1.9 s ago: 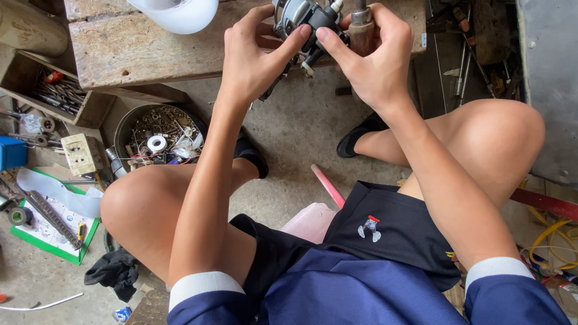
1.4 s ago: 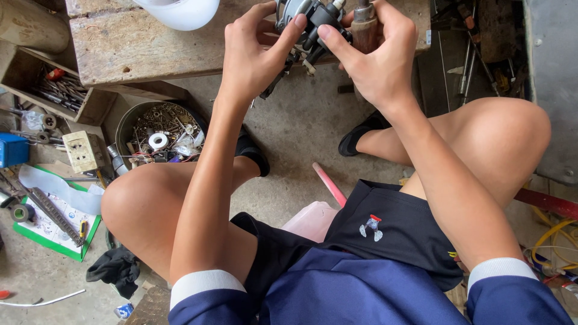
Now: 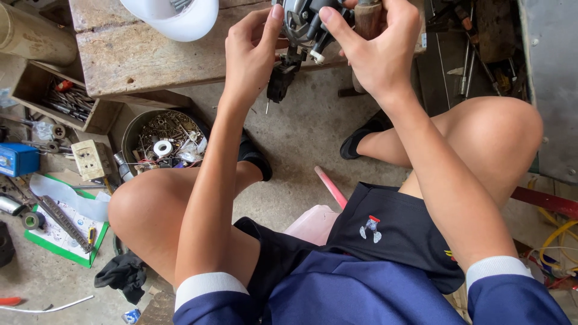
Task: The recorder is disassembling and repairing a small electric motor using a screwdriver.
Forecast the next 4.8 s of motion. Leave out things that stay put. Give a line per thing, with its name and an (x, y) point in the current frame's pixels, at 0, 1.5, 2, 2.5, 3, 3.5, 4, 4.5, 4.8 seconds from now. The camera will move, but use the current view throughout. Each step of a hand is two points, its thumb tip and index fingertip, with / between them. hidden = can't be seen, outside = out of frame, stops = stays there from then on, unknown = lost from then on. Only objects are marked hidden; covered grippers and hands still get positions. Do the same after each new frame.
wooden-handled screwdriver: (368, 16) outside outside outside outside outside outside outside outside
small electric motor assembly: (303, 23) (301, 7) (294, 4) outside outside outside outside outside outside
left hand: (280, 13)/(284, 7) (296, 63)/outside (296, 50)/outside (302, 40)/outside (299, 31)/outside (303, 18)/outside (300, 9)/outside (301, 15)/outside (304, 17)/outside
right hand: (330, 17)/(347, 6) (310, 13)/outside (306, 21)/outside outside outside outside outside outside outside

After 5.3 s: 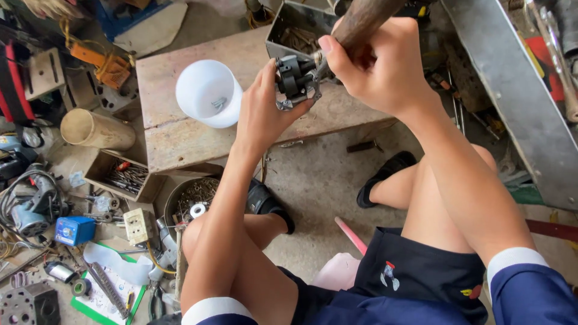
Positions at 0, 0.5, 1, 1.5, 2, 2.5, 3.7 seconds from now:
wooden-handled screwdriver: (350, 34) (349, 69) (343, 70) (341, 70) (331, 73) hidden (320, 78)
right hand: (328, 41)/(338, 50) (324, 81)/(337, 81) (329, 78)/(338, 81) (335, 73)/(340, 79) (332, 74)/(340, 77) unknown

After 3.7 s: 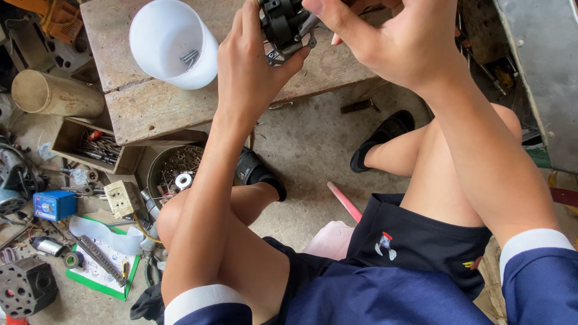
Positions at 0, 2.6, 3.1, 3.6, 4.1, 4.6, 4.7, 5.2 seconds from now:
wooden-handled screwdriver: (312, 20) hidden hidden hidden outside outside outside outside
small electric motor assembly: (285, 26) (275, 24) (273, 22) (271, 22) (271, 19) (285, 20) (285, 25) (239, 42)
left hand: (305, 48)/outside (296, 47)/outside (295, 45)/outside (293, 45)/(243, 0) (296, 44)/outside (303, 50)/outside (302, 54)/outside (268, 62)/(207, 18)

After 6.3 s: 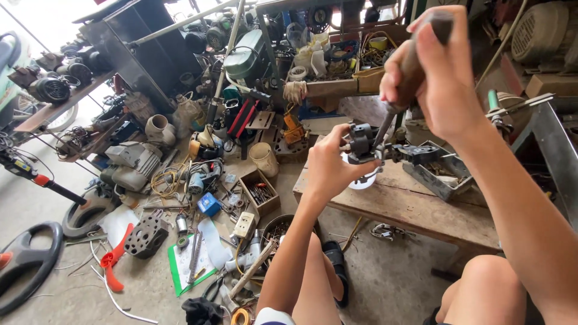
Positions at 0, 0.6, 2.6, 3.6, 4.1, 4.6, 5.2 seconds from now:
wooden-handled screwdriver: (408, 81) (462, 116) (447, 162) (435, 141) (403, 90) (447, 110) (504, 128)
small electric motor assembly: (363, 144) (404, 162) (421, 166) (397, 156) (353, 148) (361, 152) (392, 157)
left hand: (377, 161)/(352, 128) (417, 181)/(392, 147) (430, 183)/(414, 153) (411, 178)/(388, 135) (370, 164)/(348, 128) (378, 169)/(355, 133) (404, 175)/(383, 136)
right hand: (411, 44)/(420, 25) (440, 95)/(458, 90) (453, 146)/(440, 150) (454, 93)/(447, 111) (386, 101)/(408, 63) (449, 111)/(442, 71) (518, 113)/(526, 107)

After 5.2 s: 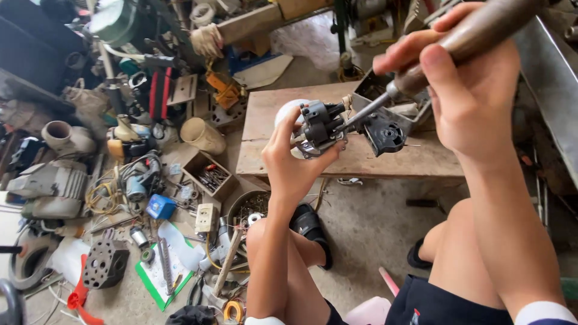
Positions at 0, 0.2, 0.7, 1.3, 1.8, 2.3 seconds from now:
wooden-handled screwdriver: (420, 74) (422, 70) (397, 75) (387, 90) (370, 94) (369, 91)
small electric motor assembly: (319, 126) (343, 129) (367, 126) (364, 119) (351, 108) (347, 107)
left hand: (336, 142)/(302, 104) (358, 146)/(327, 108) (380, 142)/(356, 109) (372, 136)/(355, 99) (361, 122)/(338, 94) (361, 119)/(334, 93)
right hand: (431, 52)/(440, 40) (430, 51)/(431, 34) (372, 84)/(400, 67) (362, 98)/(383, 75) (389, 87)/(371, 92) (374, 75)/(384, 87)

